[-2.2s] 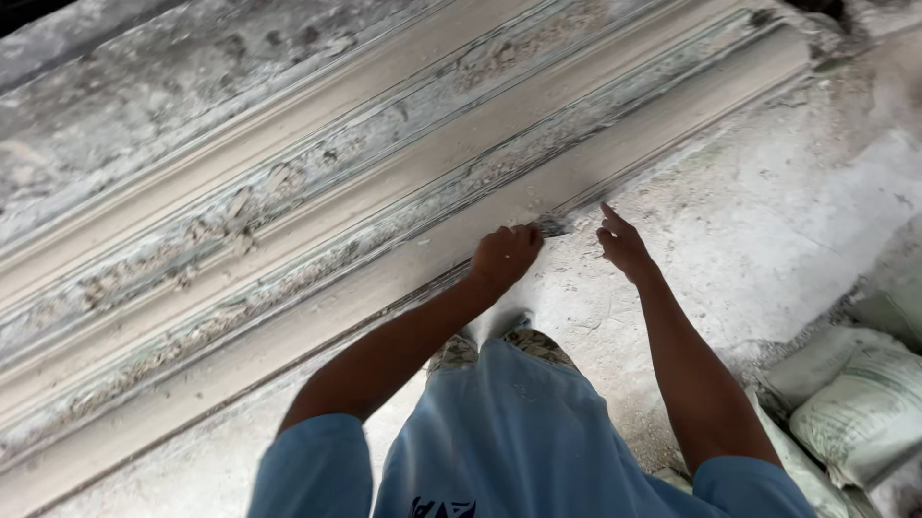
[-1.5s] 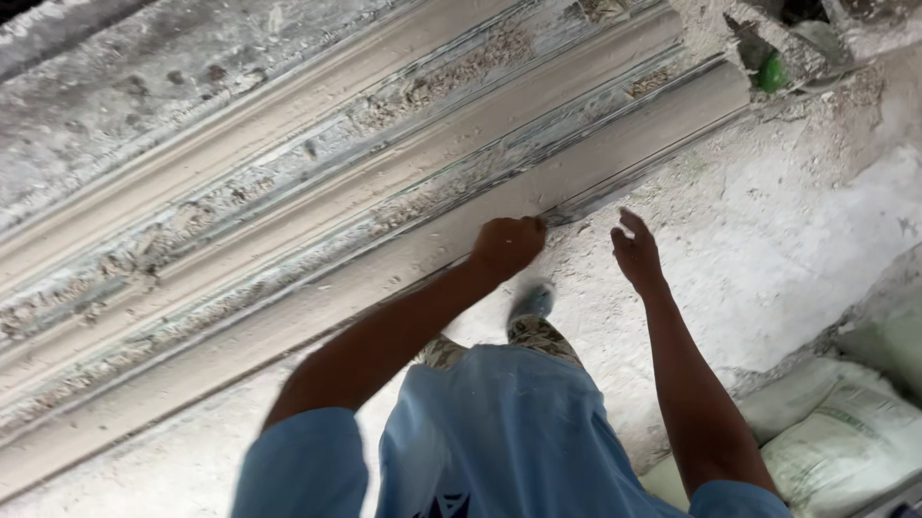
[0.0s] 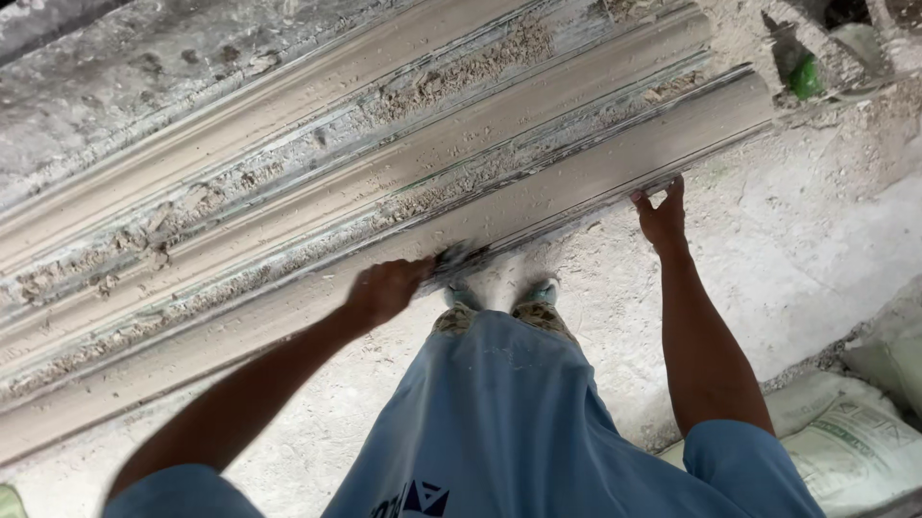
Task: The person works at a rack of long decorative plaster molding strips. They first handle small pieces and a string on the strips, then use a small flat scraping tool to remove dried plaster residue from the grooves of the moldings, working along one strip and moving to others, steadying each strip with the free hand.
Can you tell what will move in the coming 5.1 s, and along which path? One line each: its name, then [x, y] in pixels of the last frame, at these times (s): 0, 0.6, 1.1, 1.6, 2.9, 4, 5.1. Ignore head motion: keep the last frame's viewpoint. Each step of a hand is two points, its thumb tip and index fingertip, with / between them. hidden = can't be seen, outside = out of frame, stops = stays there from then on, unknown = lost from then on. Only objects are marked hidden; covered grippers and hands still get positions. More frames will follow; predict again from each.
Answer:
small flat metal scraper with purple and yellow handle: [442, 262] [481, 247] [515, 237] [598, 194] [718, 160] [720, 142] [582, 217]
left hand: [432, 271]/[442, 254] [459, 260]/[468, 248] [491, 252]/[513, 232] [586, 204]/[599, 180] [708, 166]/[686, 185] [693, 160]/[702, 146] [568, 229]/[587, 204]
right hand: [628, 186]/[673, 153] [628, 187]/[673, 158] [620, 183]/[676, 158] [620, 186]/[673, 156] [749, 149]/[691, 144] [768, 139]/[725, 133] [744, 160]/[689, 158]

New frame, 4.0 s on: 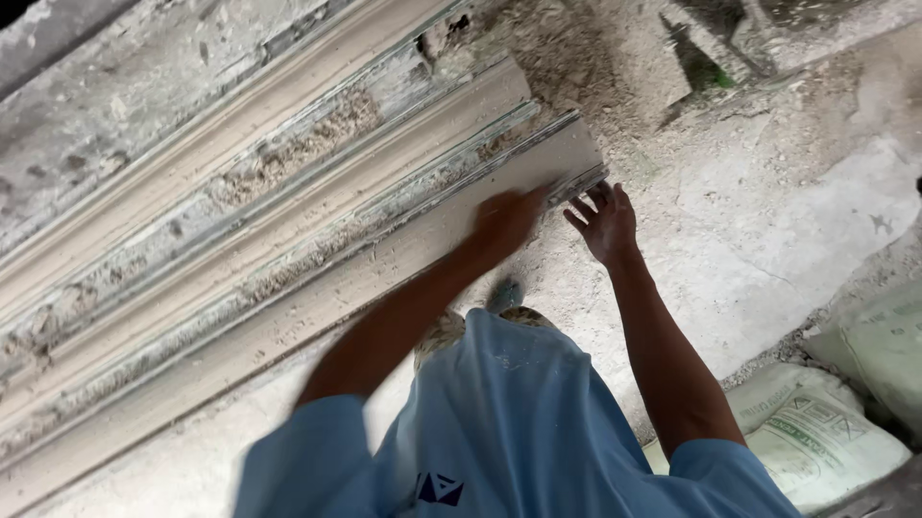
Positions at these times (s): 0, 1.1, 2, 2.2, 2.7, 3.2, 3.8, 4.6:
small flat metal scraper with purple and yellow handle: [555, 190] [444, 271] [536, 251] [416, 314] [275, 408] outside outside outside
left hand: [530, 210]/[541, 193] [432, 284]/[447, 258] [519, 279]/[523, 246] [425, 332]/[411, 303] [295, 430]/[276, 417] outside outside outside
right hand: [619, 173]/[588, 166] [600, 196]/[558, 192] [552, 269]/[556, 268] [512, 288]/[515, 283] [350, 374]/[365, 360] outside outside outside

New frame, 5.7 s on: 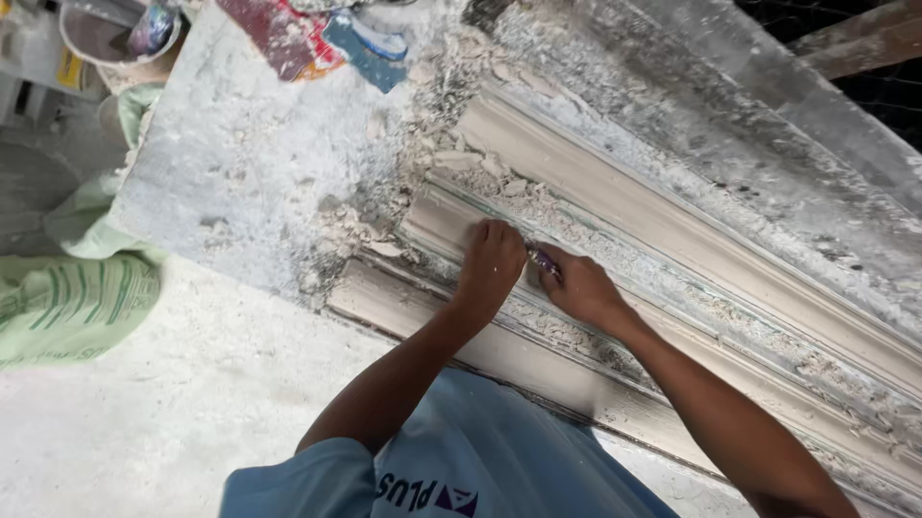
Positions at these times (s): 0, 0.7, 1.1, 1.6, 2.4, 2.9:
small flat metal scraper with purple and yellow handle: [536, 255] [553, 238] [493, 201] [446, 199] [606, 265] [500, 229]
left hand: [480, 229]/[477, 220] [454, 212]/[440, 173] [454, 222]/[435, 184] [457, 224]/[459, 211] [592, 265]/[588, 257] [466, 222]/[509, 226]
right hand: [520, 260]/[511, 230] [536, 243]/[530, 249] [503, 215]/[498, 221] [465, 209]/[439, 193] [676, 372]/[710, 361] [666, 373]/[700, 365]

